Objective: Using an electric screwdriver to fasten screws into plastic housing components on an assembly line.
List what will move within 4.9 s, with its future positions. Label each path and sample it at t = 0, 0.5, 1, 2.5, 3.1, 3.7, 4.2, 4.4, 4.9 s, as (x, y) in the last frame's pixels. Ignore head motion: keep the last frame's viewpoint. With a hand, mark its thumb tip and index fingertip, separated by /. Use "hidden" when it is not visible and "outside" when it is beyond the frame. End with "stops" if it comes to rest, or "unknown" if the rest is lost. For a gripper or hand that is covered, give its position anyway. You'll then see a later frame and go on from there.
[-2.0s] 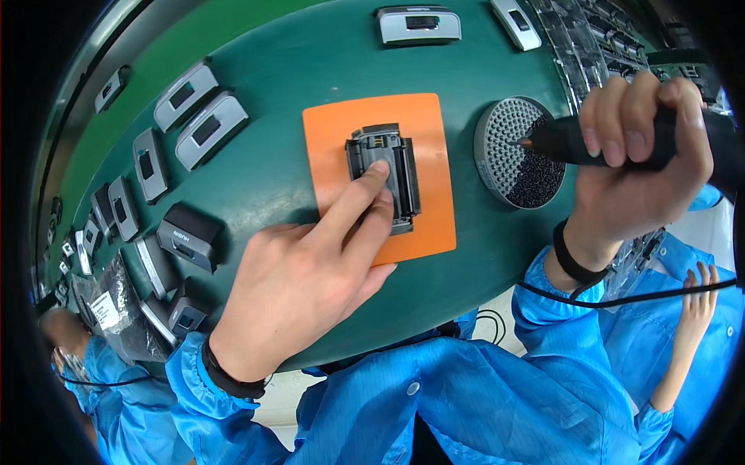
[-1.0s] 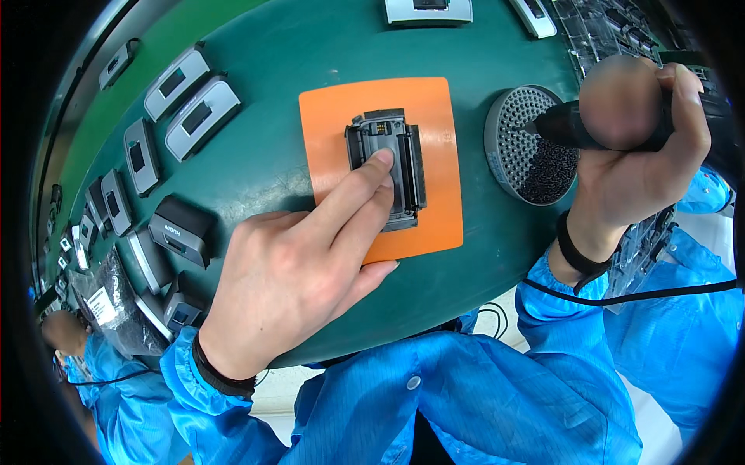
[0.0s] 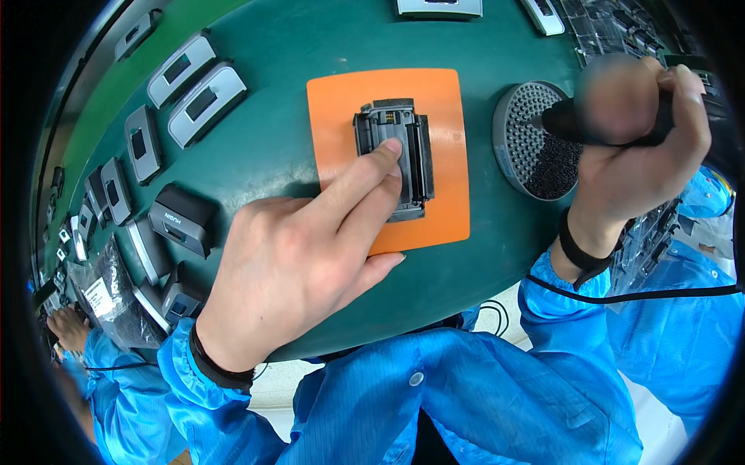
black electric screwdriver: (646, 120) (645, 192) (491, 229) (659, 162) (660, 161) (654, 153) (668, 162) (671, 166) (678, 179)
black and silver plastic housing: (396, 159) (396, 159) (396, 159) (421, 240) outside outside stops
black and silver plastic housing: (137, 34) (137, 34) (137, 34) (137, 34) (137, 34) outside (394, 201) (401, 178) (402, 157)
left hand: (372, 261)/(373, 189) (377, 245)/(376, 180) (385, 235)/(382, 167) (376, 211)/(385, 195) outside outside (355, 180)/(348, 149) (361, 178)/(364, 161) (375, 246)/(387, 193)

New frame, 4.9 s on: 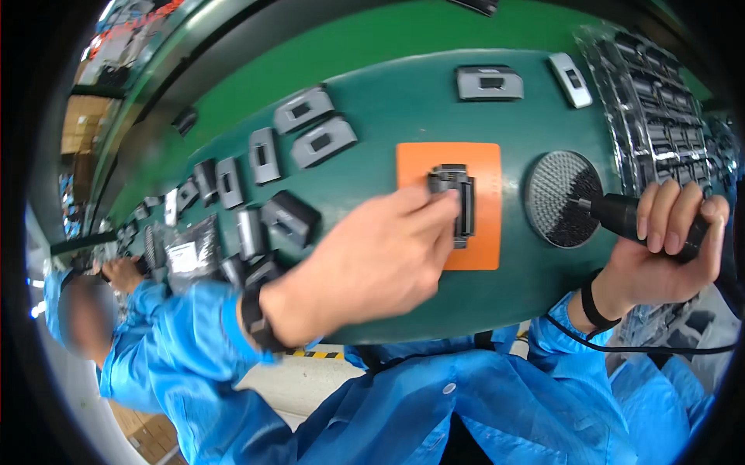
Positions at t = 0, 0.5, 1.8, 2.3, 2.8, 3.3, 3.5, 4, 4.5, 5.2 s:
black electric screwdriver: (661, 223) (627, 191) (518, 156) (499, 153) (490, 153) (634, 177) (629, 174) (627, 178) (645, 178) (473, 157)
left hand: (426, 266)/(440, 229) (428, 280)/(434, 227) (431, 272)/(440, 233) (429, 260)/(438, 234) (421, 260)/(438, 232) (417, 280)/(440, 227) (418, 278)/(439, 224) (421, 275)/(439, 224) (422, 276)/(440, 227) (428, 254)/(438, 232)
right hand: (716, 226)/(708, 206) (678, 173)/(649, 156) (598, 120)/(537, 107) (559, 102)/(500, 104) (544, 103)/(481, 106) (682, 153)/(651, 131) (676, 147)/(643, 129) (670, 151)/(638, 132) unknown

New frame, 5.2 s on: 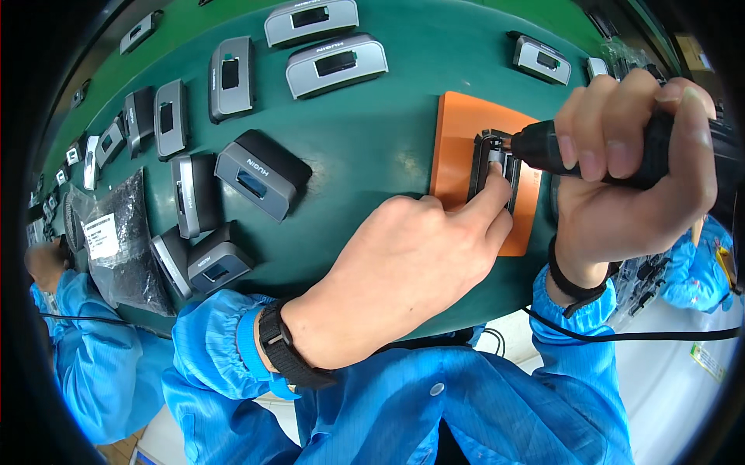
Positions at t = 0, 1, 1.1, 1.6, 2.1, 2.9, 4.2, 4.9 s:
black electric screwdriver: (629, 151) (611, 171) (612, 180) (658, 198) (668, 183) (659, 169) (609, 237) (602, 254)
left hand: (454, 235)/(467, 209) (457, 237)/(468, 209) (457, 238)/(469, 210) (453, 234)/(467, 210) (436, 264)/(466, 204) (449, 264)/(465, 199) (438, 252)/(469, 205) (441, 246)/(470, 202)
right hand: (700, 129)/(662, 87) (692, 175)/(663, 143) (686, 186)/(653, 160) unknown

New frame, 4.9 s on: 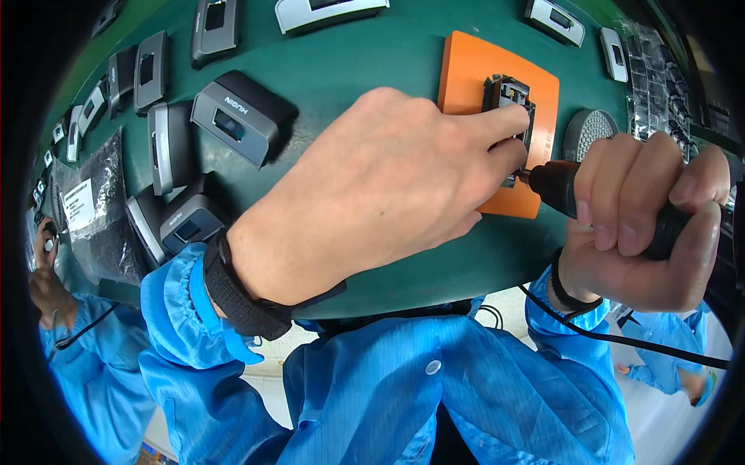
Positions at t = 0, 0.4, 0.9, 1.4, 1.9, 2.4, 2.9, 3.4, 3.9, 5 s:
black electric screwdriver: (634, 209) (700, 183) (682, 141) (676, 138) (674, 138) (683, 138) (665, 211) (633, 176) (620, 194) (684, 212)
left hand: (442, 203)/(476, 153) (435, 216)/(481, 150) (433, 216)/(481, 146) (431, 218)/(476, 151) (429, 220)/(476, 151) (431, 210)/(476, 143) (450, 208)/(481, 147) (465, 209)/(481, 136) (476, 194)/(479, 142) (628, 89)/(595, 83)

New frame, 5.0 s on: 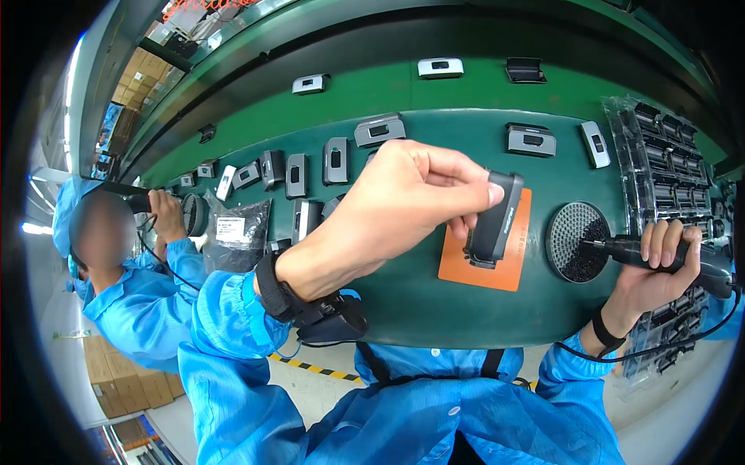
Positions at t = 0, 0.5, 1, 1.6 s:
black and silver plastic housing: (495, 217) (376, 65) (385, 49) (385, 49)
black and silver plastic housing: (440, 69) (440, 69) (464, 70) (464, 133)
left hand: (493, 197)/(488, 199) (369, 51)/(371, 50) (451, 70)/(436, 59) (413, 97)/(393, 75)
right hand: (695, 240)/(684, 238) (670, 233)/(659, 236) stops

